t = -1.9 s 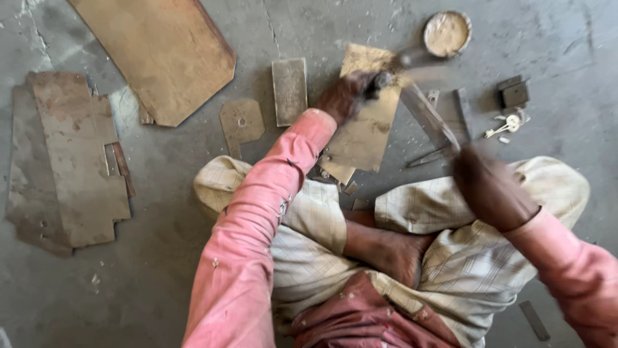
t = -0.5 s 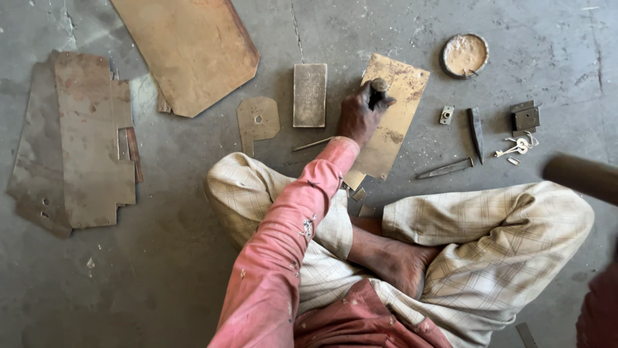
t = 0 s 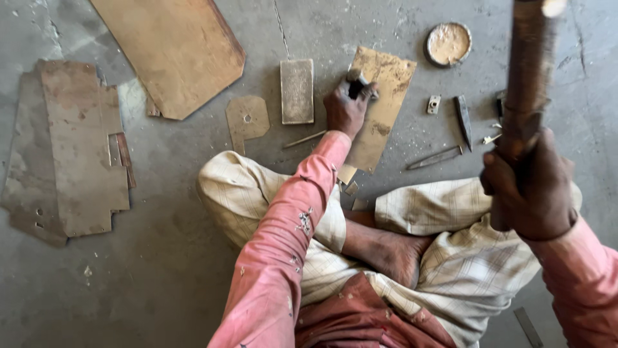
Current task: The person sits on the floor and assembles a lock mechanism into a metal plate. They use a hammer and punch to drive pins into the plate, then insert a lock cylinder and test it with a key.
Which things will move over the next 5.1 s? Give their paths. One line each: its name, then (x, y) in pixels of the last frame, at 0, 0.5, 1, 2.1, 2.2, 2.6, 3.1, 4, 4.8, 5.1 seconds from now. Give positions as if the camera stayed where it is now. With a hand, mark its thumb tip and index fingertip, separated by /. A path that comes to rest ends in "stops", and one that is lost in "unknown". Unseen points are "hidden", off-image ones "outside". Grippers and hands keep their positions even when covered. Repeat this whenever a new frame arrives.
ball-peen hammer with wooden handle: (529, 82) (432, 126) (432, 89) (597, 171) (533, 147) (581, 119) (464, 85) (613, 76) outside (535, 97)
thick steel punch: (356, 84) (375, 94) (342, 68) (398, 82) (400, 81) (399, 77) (376, 75) (399, 68) (403, 77) (409, 73)
left hand: (378, 85)/(362, 86) (388, 95)/(374, 84) (346, 68)/(340, 63) (385, 89)/(386, 84) (384, 90)/(396, 79) (389, 85)/(401, 73) (378, 79)/(373, 75) (388, 86)/(389, 73) (391, 90)/(390, 78) (396, 88)/(394, 74)
right hand: (490, 161)/(506, 151) (458, 166)/(467, 164) (391, 128)/(408, 125) (486, 181)/(505, 169) (450, 184)/(466, 170) (477, 174)/(501, 166) (401, 126)/(423, 119) (503, 141)/(534, 130) (545, 150)/(562, 156) (480, 166)/(489, 152)

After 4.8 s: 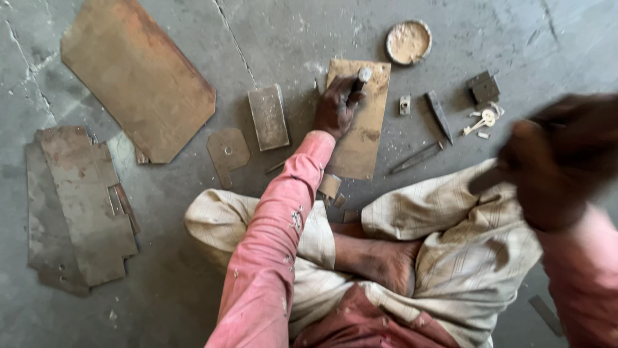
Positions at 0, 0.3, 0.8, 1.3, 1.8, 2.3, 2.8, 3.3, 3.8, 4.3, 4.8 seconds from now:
ball-peen hammer with wooden handle: (550, 140) (461, 95) (478, 83) (496, 80) (454, 93) (518, 113) (506, 144) stops
rectangular metal plate with corner holes: (357, 121) (357, 121) (357, 121) (357, 121) (369, 113) (376, 99) (378, 106) (377, 119) (323, 174) (335, 172) (340, 174)
thick steel punch: (359, 83) (364, 79) (365, 81) (368, 78) (381, 105) (427, 134) stops
left hand: (362, 92)/(358, 80) (366, 89)/(361, 76) (364, 90)/(361, 78) (368, 87)/(364, 77) (380, 91)/(370, 90) (378, 131)/(356, 120) (382, 145)/(366, 144) (384, 151)/(365, 150) (312, 187)/(331, 164) (309, 169)/(348, 154) (304, 166)/(354, 156)
right hand: (512, 136)/(532, 139) (460, 156)/(467, 140) (464, 146)/(475, 128) (464, 121)/(471, 101) (415, 131)/(422, 107) (463, 127)/(479, 122) (411, 131)/(419, 117) (394, 131)/(409, 124) (336, 237)/(344, 216) (349, 167)/(350, 156) (344, 164)/(342, 162)

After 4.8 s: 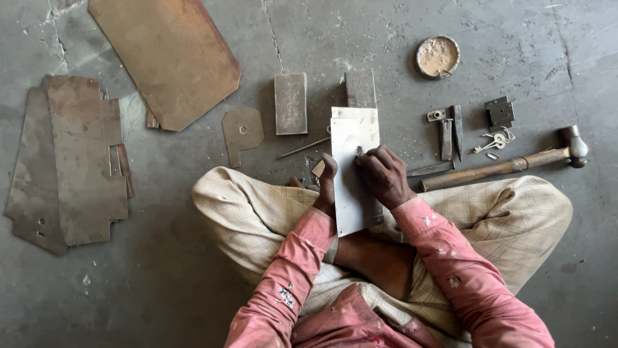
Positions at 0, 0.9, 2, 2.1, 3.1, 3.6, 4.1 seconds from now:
ball-peen hammer with wooden handle: (507, 167) (507, 167) (528, 169) (526, 167) (407, 130) (392, 151) (395, 140)
rectangular metal plate with corner holes: (355, 171) (357, 170) (367, 120) (371, 118) (371, 122) (369, 127) (371, 110)
left hand: (322, 157)/(370, 157) (337, 165)/(368, 157) (356, 105)/(343, 90) (363, 108)/(338, 84) (376, 127)/(347, 83) stops
right hand: (363, 161)/(362, 159) (368, 151)/(373, 148) (528, 151)/(558, 160) (545, 148)/(569, 159) (407, 172)/(411, 136) (402, 186)/(400, 149) (400, 181)/(403, 148)

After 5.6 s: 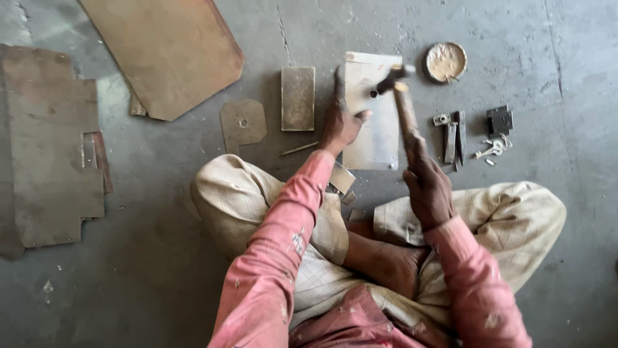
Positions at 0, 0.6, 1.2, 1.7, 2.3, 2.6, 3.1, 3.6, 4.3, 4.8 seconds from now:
ball-peen hammer with wooden handle: (410, 140) (438, 146) (404, 129) (402, 139) (407, 122) (418, 191) (411, 245) stops
rectangular metal plate with corner holes: (372, 111) (377, 105) (373, 106) (374, 105) (371, 102) (336, 98) (364, 139) (369, 140) (432, 136) (419, 166)
small brass keyhole fitting: (441, 120) (441, 120) (441, 120) (441, 120) (441, 120) (441, 120) (404, 124) (367, 127) (396, 147) (419, 163)
left hand: (372, 104)/(342, 59) (379, 106)/(363, 98) (363, 106)/(349, 108) (363, 101)/(344, 99) (359, 106)/(346, 106) (323, 108)/(319, 96) (354, 134)/(356, 127) (365, 136)/(366, 128) (431, 207)/(437, 134) (455, 215)/(411, 127)
right hand: (408, 171)/(420, 135) (432, 185)/(459, 152) (406, 166)/(415, 132) (401, 170)/(409, 137) (407, 155)/(416, 123) (423, 204)/(425, 184) (437, 109)/(438, 108) (372, 130)/(364, 123) (393, 151)/(396, 139) (393, 162)/(396, 149)

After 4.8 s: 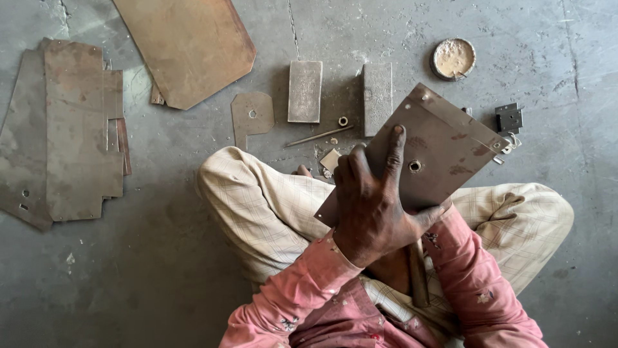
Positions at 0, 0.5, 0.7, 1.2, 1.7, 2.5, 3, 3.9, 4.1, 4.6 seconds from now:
rectangular metal plate with corner holes: (410, 166) (414, 169) (413, 169) (416, 164) (381, 171) (370, 161) stops
small brass keyhole fitting: (415, 166) (415, 169) (413, 169) (404, 161) (380, 148) (368, 142) stops
thin marking wire: hidden hidden hidden hidden hidden (459, 89) (461, 87) (452, 69) (448, 71) (445, 76)
left hand: (443, 214)/(395, 125) (444, 216)/(394, 129) (444, 217)/(392, 127) (425, 213)/(394, 141) (371, 150)/(377, 150) (357, 138)/(362, 138) (359, 141)/(363, 140) (360, 142)/(364, 143) stops
right hand: (390, 165)/(392, 152) (395, 165)/(396, 153) (396, 166)/(396, 153) (400, 169)/(403, 155) (384, 158)/(383, 147) (448, 103)/(462, 93) (451, 91)/(460, 90) (462, 70)/(460, 70) (461, 68)/(462, 71) (452, 66)/(453, 66)

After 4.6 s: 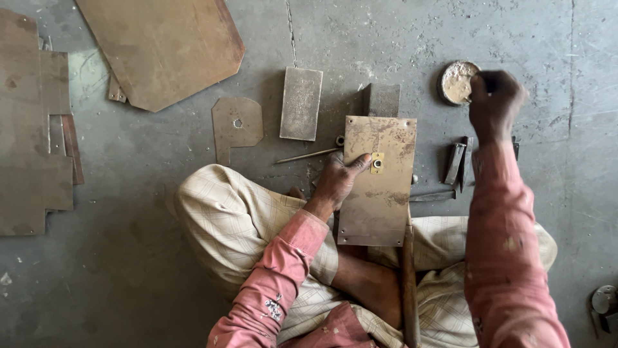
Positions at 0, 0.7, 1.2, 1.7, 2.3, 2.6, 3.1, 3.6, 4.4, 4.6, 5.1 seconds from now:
rectangular metal plate with corner holes: (377, 182) (383, 185) (383, 187) (384, 186) (383, 187) (383, 186) (379, 179) (379, 179) (306, 144) (343, 142) (377, 137)
small brass keyhole fitting: (377, 163) (388, 169) (388, 171) (389, 170) (389, 171) (387, 170) (381, 163) (382, 163) (361, 147) hidden hidden
thin marking wire: (468, 89) (398, 153) (397, 154) (399, 154) (398, 154) (402, 156) (387, 183) (390, 181) (474, 103) (474, 101) (470, 109)
left hand: (369, 157)/(372, 156) (379, 164)/(381, 165) (379, 165)/(379, 166) (379, 164)/(380, 166) (378, 165)/(380, 167) (376, 163)/(377, 168) (369, 156)/(372, 157) (369, 155)/(371, 154) (301, 125)/(293, 124) (322, 106)/(320, 106) (365, 95)/(355, 98)
right hand: (477, 79)/(477, 78) (410, 154)/(411, 153) (408, 154)/(411, 154) (410, 154)/(412, 153) (408, 154)/(410, 153) (412, 155)/(414, 154) (397, 184)/(398, 180) (402, 179)/(400, 178) (479, 103)/(481, 101) (474, 104)/(482, 100) (476, 184)/(476, 184)

